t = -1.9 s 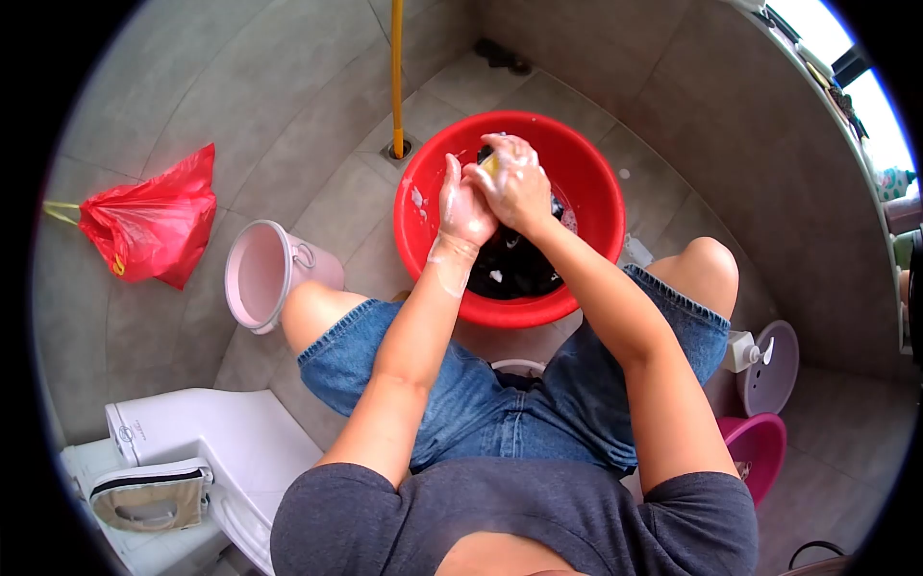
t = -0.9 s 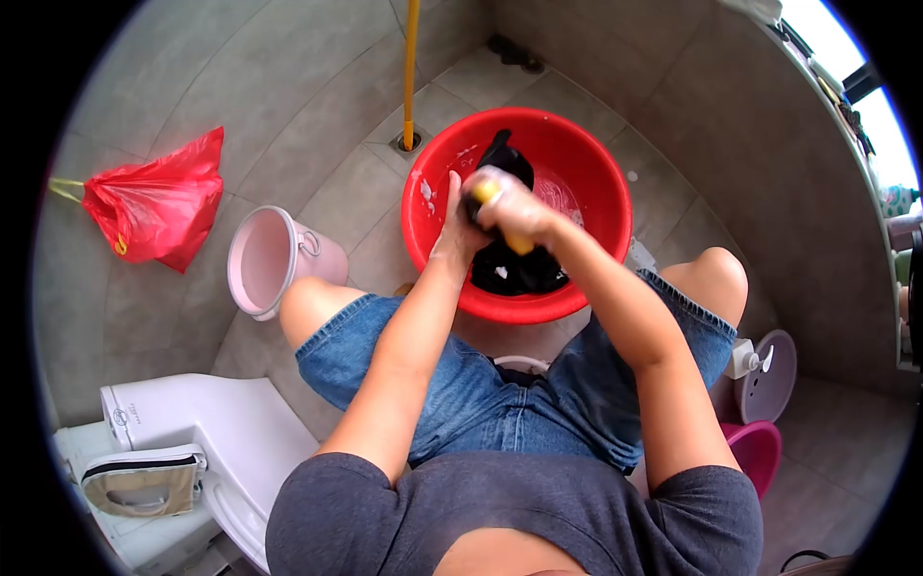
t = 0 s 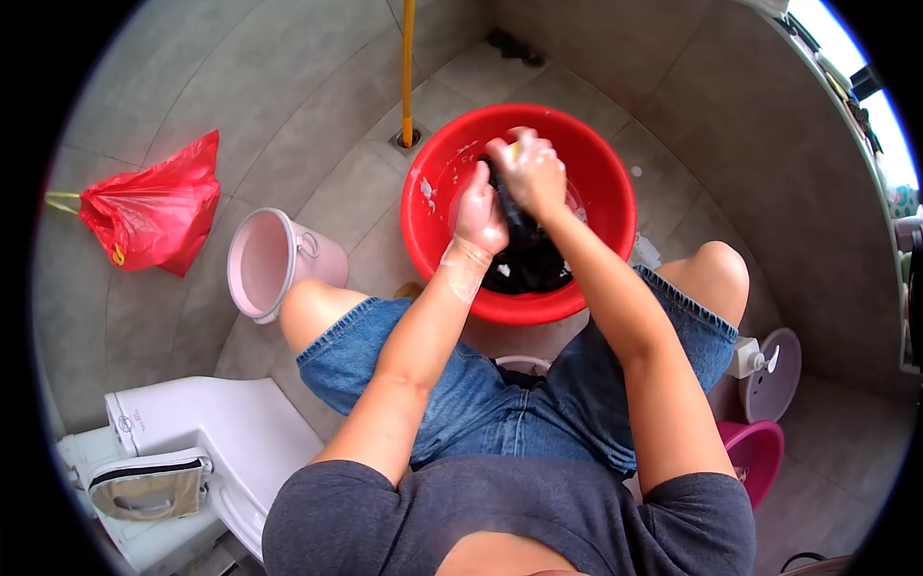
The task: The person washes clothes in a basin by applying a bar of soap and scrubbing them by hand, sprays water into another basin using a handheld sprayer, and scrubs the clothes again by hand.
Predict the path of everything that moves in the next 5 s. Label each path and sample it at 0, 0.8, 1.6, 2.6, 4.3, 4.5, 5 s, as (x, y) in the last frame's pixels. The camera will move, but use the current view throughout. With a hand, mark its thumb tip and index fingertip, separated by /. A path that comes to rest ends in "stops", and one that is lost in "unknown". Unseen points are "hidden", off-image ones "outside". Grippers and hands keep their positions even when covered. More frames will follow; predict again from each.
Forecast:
black wet garment: (522, 238) (511, 199) (504, 218) (507, 187) (499, 217) (533, 219) (504, 255)
yellow soap bar: (516, 153) (492, 250) hidden (489, 206) hidden (569, 177) hidden
left hand: (485, 166)/(515, 159) (445, 171)/(475, 176) (467, 163)/(502, 166) (452, 174)/(494, 161) (471, 168)/(504, 159) (524, 169)/(543, 180) (478, 167)/(495, 170)
right hand: (499, 147)/(524, 142) (470, 240)/(462, 200) (514, 155)/(531, 150) (444, 230)/(434, 209) (493, 160)/(505, 139) (563, 130)/(553, 135) (476, 181)/(489, 153)

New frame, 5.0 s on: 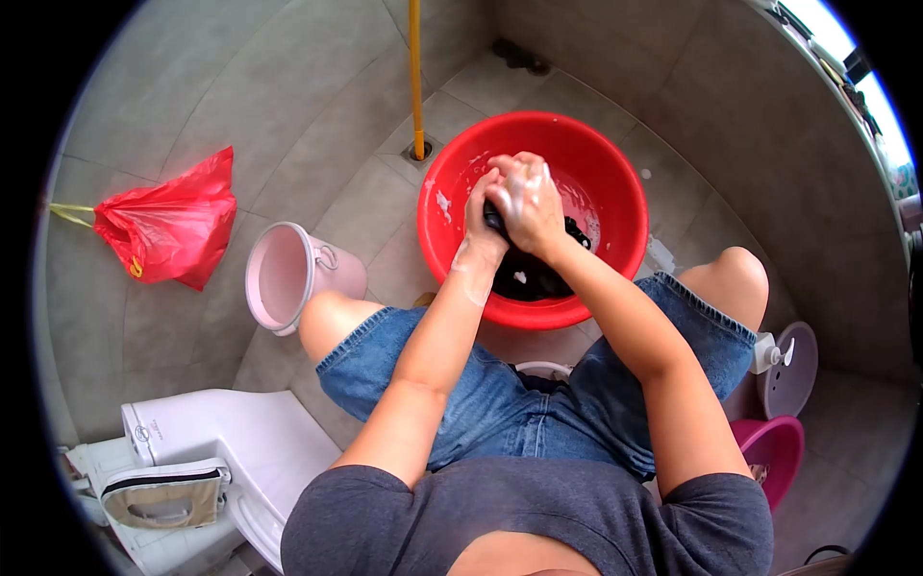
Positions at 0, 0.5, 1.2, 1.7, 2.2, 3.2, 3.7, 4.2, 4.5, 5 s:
black wet garment: (519, 259) (527, 238) (506, 194) (494, 224) (527, 197) (483, 197) (507, 210) (534, 247) (540, 218) (524, 216)
yellow soap bar: hidden hidden (546, 206) (513, 186) (480, 190) (526, 243) (553, 194) (494, 191) (528, 240) hidden
left hand: (490, 174)/(507, 177) (496, 173)/(517, 177) (463, 176)/(482, 163) (535, 185)/(532, 163) (483, 178)/(510, 164) (494, 180)/(499, 163) (469, 173)/(476, 165) (516, 195)/(528, 179) (497, 186)/(517, 175) (514, 197)/(517, 169)
right hand: (488, 187)/(500, 160) (510, 158)/(523, 145) (534, 160)/(523, 146) (491, 188)/(494, 159) (460, 188)/(483, 167) (533, 176)/(501, 185) (530, 181)/(540, 167) (476, 192)/(493, 165) (448, 217)/(466, 193) (575, 155)/(555, 166)

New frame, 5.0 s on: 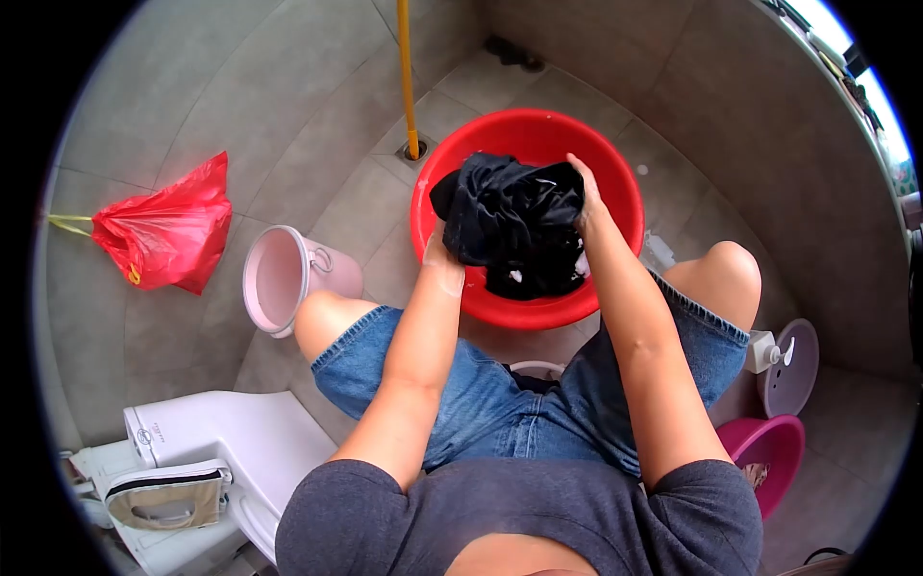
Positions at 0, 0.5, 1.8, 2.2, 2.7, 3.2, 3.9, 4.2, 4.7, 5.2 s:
black wet garment: (515, 216) (521, 210) (503, 221) (519, 213) (520, 203) (515, 214) (505, 189) (484, 201) (519, 201) (534, 218)
yellow soap bar: hidden hidden hidden hidden hidden hidden (486, 189) (529, 194) (577, 201) (459, 188)
left hand: (502, 197)/(505, 169) (456, 191)/(487, 166) (499, 184)/(514, 177) (509, 175)/(522, 153) (452, 167)/(461, 167) (445, 179)/(491, 165) (450, 177)/(477, 159) (455, 178)/(487, 160) (492, 185)/(487, 158) (449, 174)/(483, 157)
right hand: (566, 153)/(547, 164) (447, 206)/(459, 165) (505, 149)/(523, 143) (546, 149)/(523, 161) (543, 168)/(524, 164) (569, 169)/(543, 173) (460, 213)/(467, 176) (489, 169)/(510, 154) (602, 148)/(586, 158) (446, 211)/(447, 173)

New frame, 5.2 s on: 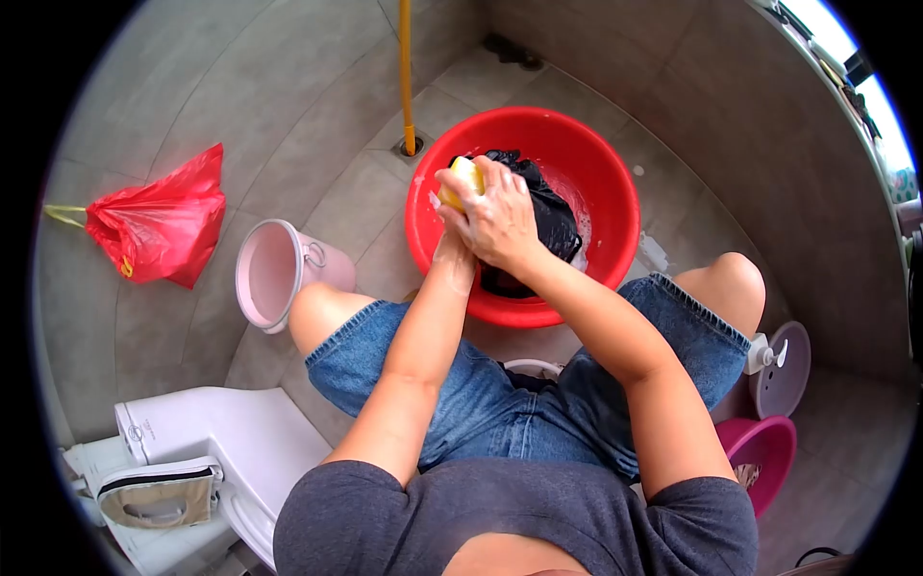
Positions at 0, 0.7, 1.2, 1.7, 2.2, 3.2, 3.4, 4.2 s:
black wet garment: (537, 216) (533, 220) (501, 227) (508, 192) (524, 265) (551, 226) (519, 234) (509, 194)
yellow soap bar: (461, 183) (550, 153) (564, 214) (532, 231) (532, 225) (530, 211) (537, 210) (559, 209)
left hand: (451, 169)/(487, 153) (503, 161)/(526, 162) (411, 144)/(433, 139) (461, 142)/(487, 153) (488, 178)/(512, 165) (492, 156)/(511, 160) (474, 160)/(481, 188) (446, 119)/(454, 139)
right hand: (447, 206)/(450, 168) (553, 143)/(546, 138) (551, 229)/(532, 191) (518, 185)/(510, 176) (475, 173)/(498, 155) (446, 194)/(470, 170) (503, 157)/(499, 171) (535, 164)/(536, 162)

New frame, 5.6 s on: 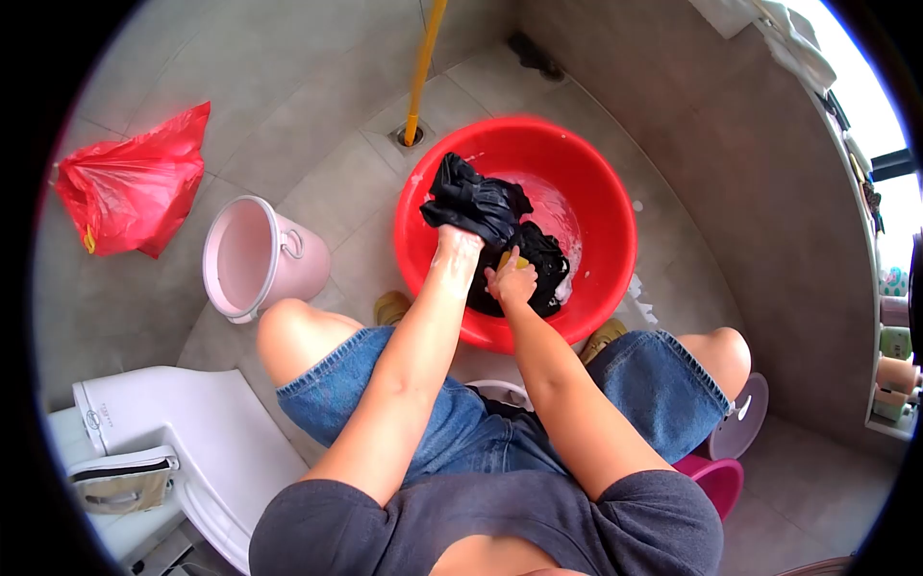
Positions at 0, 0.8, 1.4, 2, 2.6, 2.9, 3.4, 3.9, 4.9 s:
black wet garment: (487, 216) (485, 211) (508, 319) (515, 278) (506, 223) (505, 207) (493, 212) (493, 224) (498, 217)
yellow soap bar: (515, 264) (532, 257) (499, 228) (488, 248) (547, 252) (493, 250) (516, 234) (550, 203) (518, 267)
left hand: (452, 170)/(476, 166) (424, 145)/(471, 138) (501, 201)/(527, 195) (495, 199)/(507, 195) (462, 166)/(486, 154) (477, 193)/(512, 189) (479, 187)/(503, 177) (482, 183)/(512, 174) (484, 209)/(518, 203)
right hand: (490, 275)/(517, 249) (541, 245)/(538, 228) (474, 237)/(491, 187) (463, 258)/(489, 208) (534, 235)/(528, 215) (471, 268)/(498, 214) (495, 242)/(523, 203) (527, 203)/(547, 178) (494, 265)/(510, 237)

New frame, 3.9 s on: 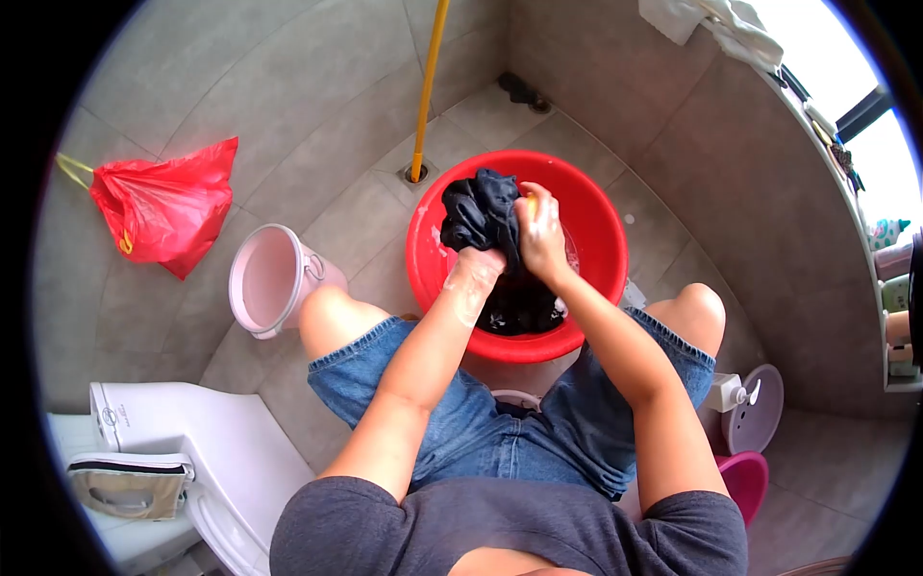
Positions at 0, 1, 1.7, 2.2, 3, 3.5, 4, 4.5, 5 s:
black wet garment: (487, 228) (494, 228) (479, 224) (495, 218) (513, 229) (504, 235) (501, 234) (511, 248) (509, 242)
yellow soap bar: (532, 206) (512, 262) (510, 215) (558, 204) (516, 212) (543, 203) (543, 206) (550, 214) (558, 225)
left hand: (476, 195)/(499, 185) (481, 220)/(510, 216) (482, 205)/(506, 181) (473, 191)/(508, 176) (503, 211)/(529, 198) (495, 214)/(525, 203) (493, 216)/(497, 196) (499, 207)/(516, 196) (470, 196)/(489, 189)
right hand: (513, 206)/(528, 187) (492, 262)/(502, 237) (483, 218)/(508, 182) (548, 188)/(559, 184) (493, 222)/(510, 192) (525, 195)/(546, 184) (530, 190)/(531, 196) (553, 176)/(552, 177) (548, 216)/(532, 181)

